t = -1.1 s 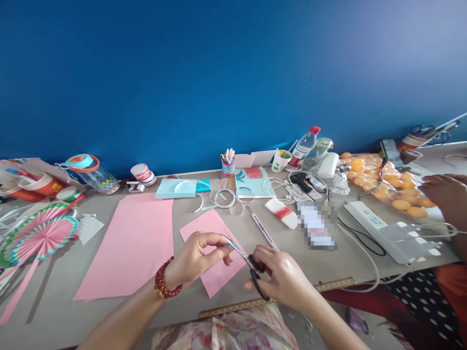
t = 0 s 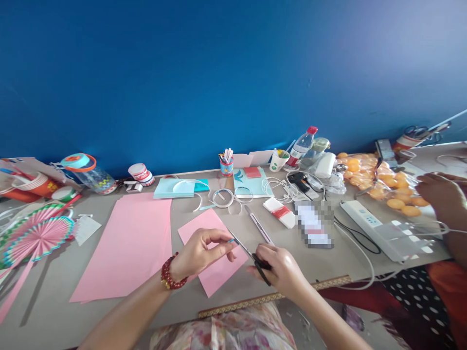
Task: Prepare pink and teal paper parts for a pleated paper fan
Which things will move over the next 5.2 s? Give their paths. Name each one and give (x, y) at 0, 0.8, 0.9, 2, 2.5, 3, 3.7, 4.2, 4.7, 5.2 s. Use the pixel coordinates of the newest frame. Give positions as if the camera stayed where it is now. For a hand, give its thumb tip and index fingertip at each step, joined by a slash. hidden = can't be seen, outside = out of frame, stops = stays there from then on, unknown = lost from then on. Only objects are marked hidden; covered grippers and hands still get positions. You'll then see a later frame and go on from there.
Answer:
black-handled scissors: (254, 259) (251, 258) (251, 258) (270, 234) (277, 233) (276, 232) stops
pleated pink paper with teal edges: (229, 243) (230, 243) (230, 243) (225, 238) (205, 207) (193, 209) (192, 209) (190, 211) (193, 207) (198, 212)
left hand: (236, 244)/(237, 253) (235, 244)/(238, 251) (235, 245)/(239, 252) (226, 238)/(230, 237) (211, 210)/(210, 210) (187, 197)/(193, 195) (188, 220)/(186, 196) (176, 206)/(176, 193) (186, 215)/(185, 203) (185, 212)/(187, 215)
right hand: (247, 262)/(266, 268) (248, 271)/(262, 264) (248, 273)/(262, 266) (270, 239)/(281, 244) (277, 237)/(288, 239) (275, 237)/(285, 238) (240, 259)/(237, 251) (236, 277)/(228, 264) (237, 265)/(229, 256) (229, 247)/(221, 239)

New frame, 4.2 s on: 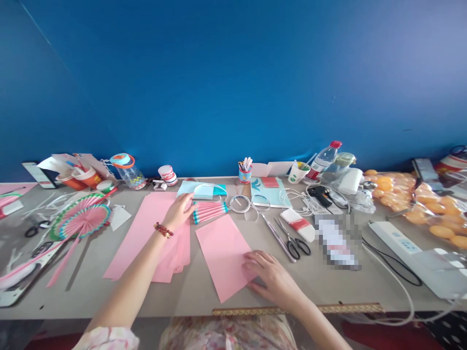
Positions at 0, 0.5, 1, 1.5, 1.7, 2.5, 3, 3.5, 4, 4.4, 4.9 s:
pleated pink paper with teal edges: (209, 211) (211, 209) (217, 213) (220, 222) (222, 227) (227, 248) (228, 248) (213, 206) (208, 207) stops
small pink paper sheet: (226, 255) (226, 255) (226, 255) (226, 255) (226, 255) (226, 255) (226, 255) (226, 255) (230, 251) (229, 247) (229, 245)
left hand: (197, 205)/(198, 193) (204, 215)/(204, 204) (205, 211)/(206, 214) (218, 240)/(209, 197) (216, 238)/(216, 212) (222, 225)/(220, 226) (222, 225)/(221, 226) (198, 206)/(196, 209) (213, 234)/(215, 225) (225, 281)/(231, 272) (223, 275)/(227, 280)
right hand: (251, 281)/(243, 267) (252, 270)/(245, 259) (245, 249)/(238, 241) (232, 229)/(230, 231) (232, 234)/(230, 238) (228, 246)/(228, 255) (228, 247)/(229, 254) (246, 230)/(243, 222) (245, 277)/(241, 255) (243, 286)/(239, 263) (246, 278)/(241, 278)

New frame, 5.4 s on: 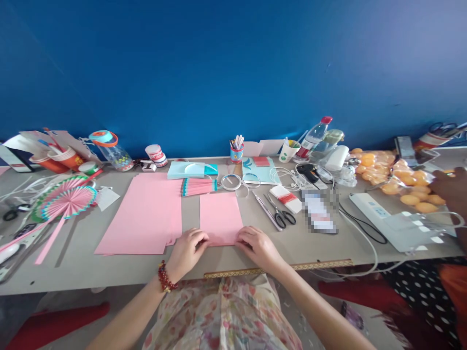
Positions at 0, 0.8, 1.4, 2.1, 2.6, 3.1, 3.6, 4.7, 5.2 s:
small pink paper sheet: (221, 219) (222, 225) (226, 227) (214, 203) stops
folded teal paper: (211, 169) (211, 169) (211, 169) (211, 169) (211, 169) (207, 162) (216, 144) (227, 226) (224, 221)
folded light blue paper: (186, 170) (186, 170) (186, 170) (186, 170) (186, 170) (185, 164) (179, 149) (190, 164) (190, 164)
left hand: (207, 240)/(209, 243) (213, 251)/(218, 238) (215, 248)/(221, 224) (216, 250)/(220, 224) (212, 245)/(217, 224) (211, 244)/(219, 222) (208, 239)/(215, 220) (186, 200)/(198, 203) (204, 219)/(206, 218)
right hand: (237, 242)/(237, 244) (257, 230)/(245, 228) (243, 242)/(236, 224) (243, 243)/(237, 222) (218, 172)/(215, 168) (212, 160)/(213, 160) (230, 128)/(224, 129) (256, 208)/(253, 210) (256, 216)/(251, 212)

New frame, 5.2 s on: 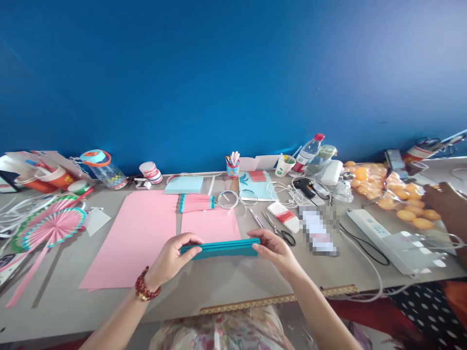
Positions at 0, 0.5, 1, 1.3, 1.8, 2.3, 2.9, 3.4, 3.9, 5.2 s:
folded teal paper: (221, 249) (227, 244) (220, 255) (222, 232) (221, 261) (221, 269) (216, 271) (207, 261) (206, 265) (205, 240)
slim craft knife: (259, 223) (259, 223) (259, 223) (259, 223) (259, 223) (259, 223) (272, 230) (268, 251) (249, 241) (252, 229)
left hand: (199, 247)/(202, 245) (199, 242)/(205, 239) (193, 237)/(205, 232) (224, 233)/(218, 216) (216, 253)/(226, 244) (229, 267)/(237, 251) (227, 274)/(233, 264) (218, 262)/(226, 247) (216, 266)/(228, 254) (223, 257)/(228, 230)
right hand: (254, 244)/(249, 236) (254, 247)/(248, 243) (240, 269)/(240, 265) (237, 267)/(235, 269) (268, 254)/(262, 252) (272, 237)/(267, 230) (278, 244)/(279, 242) (277, 269)/(268, 258) (251, 244)/(246, 237) (257, 238)/(251, 232)

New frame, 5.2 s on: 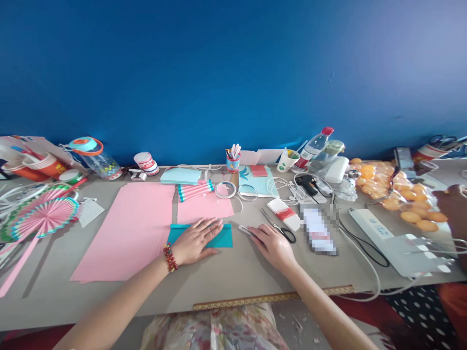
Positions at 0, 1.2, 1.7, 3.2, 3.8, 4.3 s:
slim craft knife: (250, 232) (247, 234) (245, 233) (241, 233) stops
right hand: (254, 235)/(248, 228) (253, 239)/(245, 231) (253, 238)/(245, 231) (249, 238)/(242, 231) (247, 238)/(241, 231) (245, 237)/(238, 231)

